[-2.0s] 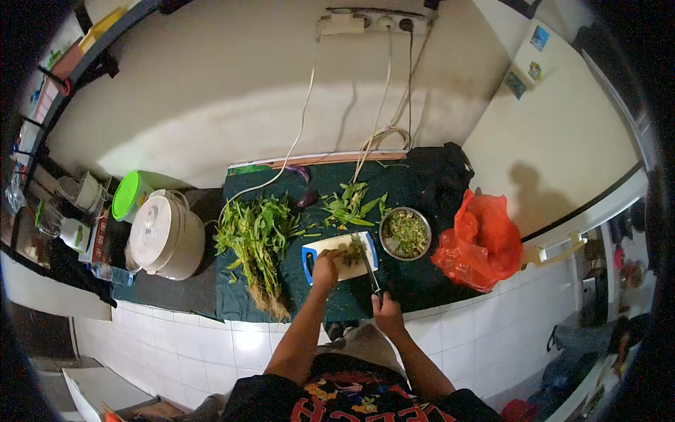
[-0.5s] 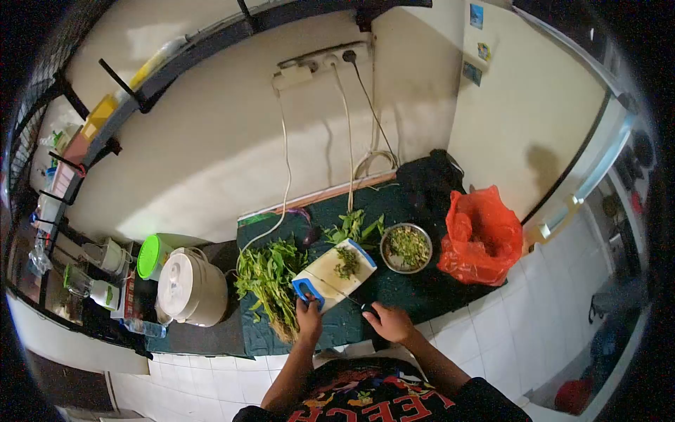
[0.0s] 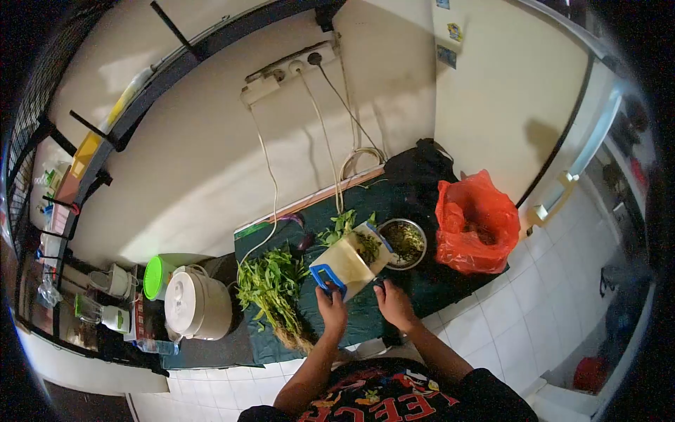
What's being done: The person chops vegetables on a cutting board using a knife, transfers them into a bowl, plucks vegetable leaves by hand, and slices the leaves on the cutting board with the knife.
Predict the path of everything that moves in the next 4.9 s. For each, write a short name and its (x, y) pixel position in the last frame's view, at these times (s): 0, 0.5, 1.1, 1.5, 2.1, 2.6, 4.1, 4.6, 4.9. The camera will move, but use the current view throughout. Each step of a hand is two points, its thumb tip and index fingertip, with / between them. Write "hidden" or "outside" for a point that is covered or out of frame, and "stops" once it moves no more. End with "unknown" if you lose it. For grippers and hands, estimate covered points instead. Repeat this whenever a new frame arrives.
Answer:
white cutting board with blue ends: (351, 263) (364, 260) (339, 294) (348, 290) (352, 284) stops
kitchen knife with black handle: (371, 272) (408, 260) (407, 266) (380, 298) (364, 285) (370, 283) (327, 298) stops
small bunch of green leaves: hidden hidden hidden hidden (363, 226) (366, 219) (337, 270) (353, 282) (351, 290)
left hand: (336, 290)/(332, 286) (350, 285)/(345, 280) (318, 315)/(315, 310) (327, 310)/(328, 310) (365, 239)/(363, 239) (369, 227)/(368, 226) (343, 279)/(340, 262) (362, 299)/(334, 255) (357, 293)/(356, 276)
right hand: (375, 288)/(384, 285) (409, 271)/(415, 273) (414, 281)/(421, 281) (405, 317)/(411, 312) (387, 304)/(389, 291) (390, 303)/(392, 293) (349, 266)/(349, 261) (362, 277)/(362, 270) (362, 285)/(361, 278)

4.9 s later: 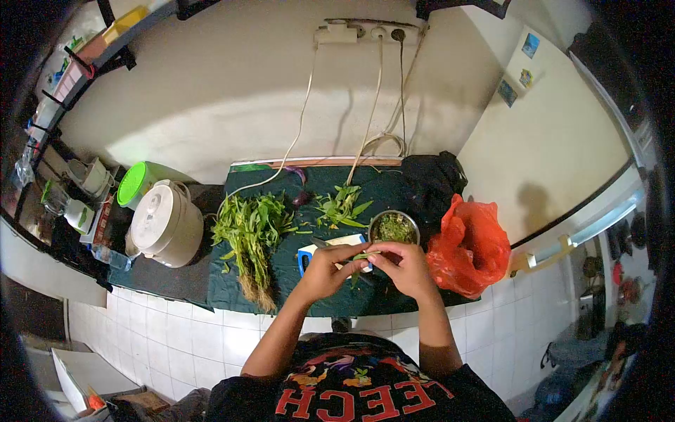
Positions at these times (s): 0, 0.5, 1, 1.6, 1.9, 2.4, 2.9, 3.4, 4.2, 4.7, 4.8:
small bunch of green leaves: (360, 258) (368, 256) (361, 254) (344, 264) (337, 261) (332, 268) (352, 282) (363, 263) (356, 257) stops
left hand: (366, 264)/(369, 246) (356, 261)/(360, 253) (347, 257)/(348, 250) (346, 270)/(343, 255) (334, 268)/(334, 250) (327, 273)/(328, 250) (347, 291)/(348, 279) (360, 266)/(354, 256) (348, 260)/(348, 249) (350, 257)/(356, 251) (349, 261)/(356, 256)
right hand: (373, 257)/(372, 251) (382, 259)/(382, 252) (376, 259)/(377, 250) (360, 275)/(362, 264) (354, 268)/(357, 260) (350, 275)/(351, 267) (360, 290)/(360, 280) (372, 271)/(377, 264) (361, 262)/(362, 258) (362, 263)/(365, 257) (366, 264)/(368, 255)

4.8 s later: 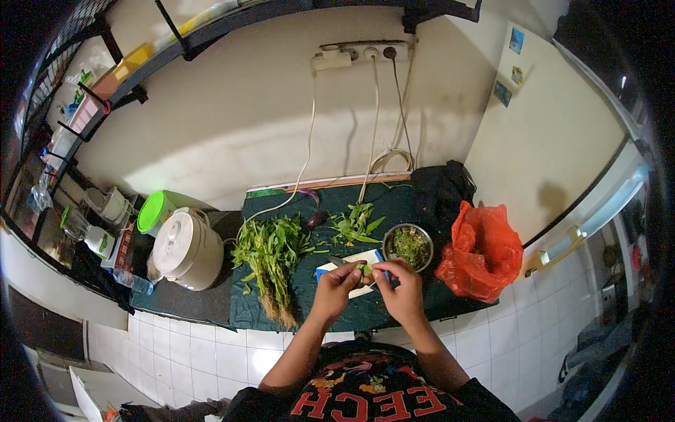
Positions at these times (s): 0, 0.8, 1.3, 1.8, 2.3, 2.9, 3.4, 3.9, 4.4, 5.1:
kitchen knife with black handle: (340, 262) (340, 262) (340, 262) (340, 262) (340, 262) (340, 262) (340, 262) (340, 262) (340, 262) (352, 273)
small bunch of green leaves: (365, 270) (345, 297) (363, 297) (368, 291) (355, 288) (369, 291) (364, 304) (360, 305) (370, 307) hidden
left hand: (360, 273)/(367, 268) (355, 316)/(345, 286) (372, 304)/(367, 287) (367, 296)/(363, 286) (357, 291)/(360, 288) (370, 299)/(369, 290) (363, 307)/(364, 302) (362, 309)/(361, 296) (367, 313)/(366, 303) (322, 315)/(323, 310)
right hand: (376, 274)/(377, 266) (353, 298)/(354, 292) (370, 293)/(377, 289) (373, 289)/(377, 286) (366, 294)/(362, 286) (372, 293)/(376, 292) (370, 308)/(368, 298) (367, 308)/(368, 302) (373, 308)/(376, 304) (385, 308)/(393, 292)

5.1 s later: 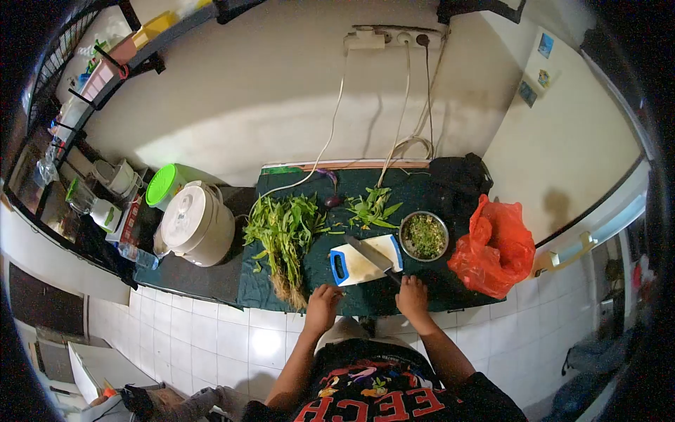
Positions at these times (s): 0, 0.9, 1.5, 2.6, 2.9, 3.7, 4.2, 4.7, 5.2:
kitchen knife with black handle: (373, 256) (382, 272) (387, 275) (389, 264) (380, 268) (370, 262) (371, 268) (367, 255) (367, 257)
small bunch of green leaves: hidden (353, 274) (367, 251) (359, 252) stops
left hand: (338, 297)/(339, 292) (350, 278)/(354, 274) (366, 257)/(368, 251) (357, 263)/(361, 253) (363, 257)/(364, 253) (362, 258)/(363, 254) stops
right hand: (399, 294)/(408, 279) (391, 305)/(400, 309) (394, 297)/(402, 300) (398, 288)/(406, 289) (386, 294)/(395, 295) (377, 289)/(385, 293) (375, 296)/(384, 297) (373, 280)/(381, 282) (372, 283)/(381, 284)

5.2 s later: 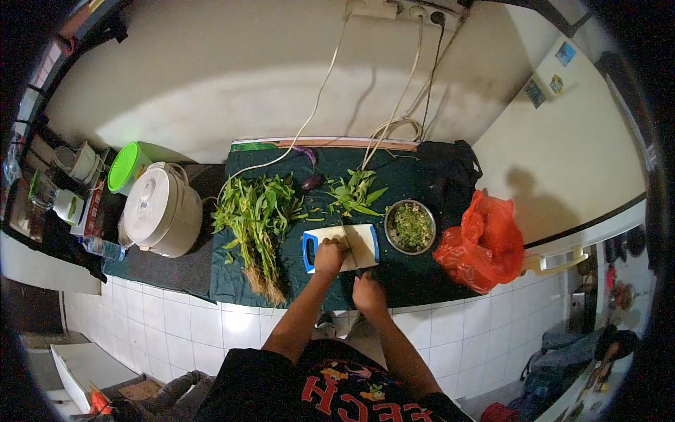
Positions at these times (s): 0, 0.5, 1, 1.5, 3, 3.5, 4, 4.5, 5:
left hand: (345, 253)/(343, 249) (343, 251)/(339, 248) (340, 251)/(340, 247) (341, 258)/(342, 254) (333, 258)/(336, 255) (336, 256)/(335, 253) (334, 256)/(334, 253) (332, 258)/(333, 253) (326, 254)/(328, 252)
right hand: (357, 279)/(366, 280) (355, 278)/(364, 279) (354, 282)/(363, 282) (351, 281)/(361, 282) (349, 270)/(357, 273) (344, 272)/(353, 272) (342, 279)/(352, 279) stops

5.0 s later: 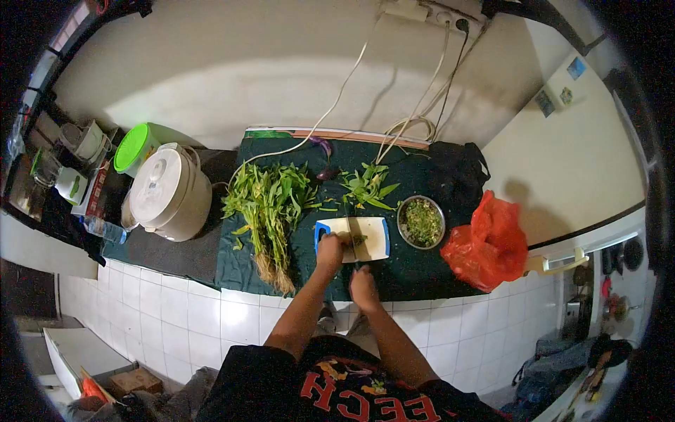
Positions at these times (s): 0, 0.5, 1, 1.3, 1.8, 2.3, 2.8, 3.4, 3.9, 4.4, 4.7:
kitchen knife with black handle: (352, 242) (351, 234) (350, 232) (350, 237) (348, 233) (346, 236) (346, 242) (369, 244) (361, 263) (400, 270) (413, 277)
left hand: (337, 245)/(339, 243) (341, 248)/(341, 245) (343, 248)/(345, 247) (341, 247)/(341, 244) (341, 247)/(340, 244) (343, 250)/(340, 249) (341, 249)/(336, 247) (346, 245)/(346, 242) (337, 218)/(338, 215) (367, 203)/(368, 199) (371, 193)/(368, 190)
right hand: (354, 271)/(361, 274) (352, 263)/(361, 265) (352, 260)/(361, 262) (352, 264)/(355, 269) (348, 261)/(356, 264) (347, 262)/(354, 266) (347, 270)/(354, 273) (374, 268)/(380, 271) (374, 292)/(383, 292) (417, 302)/(422, 299) (424, 304)/(429, 301)

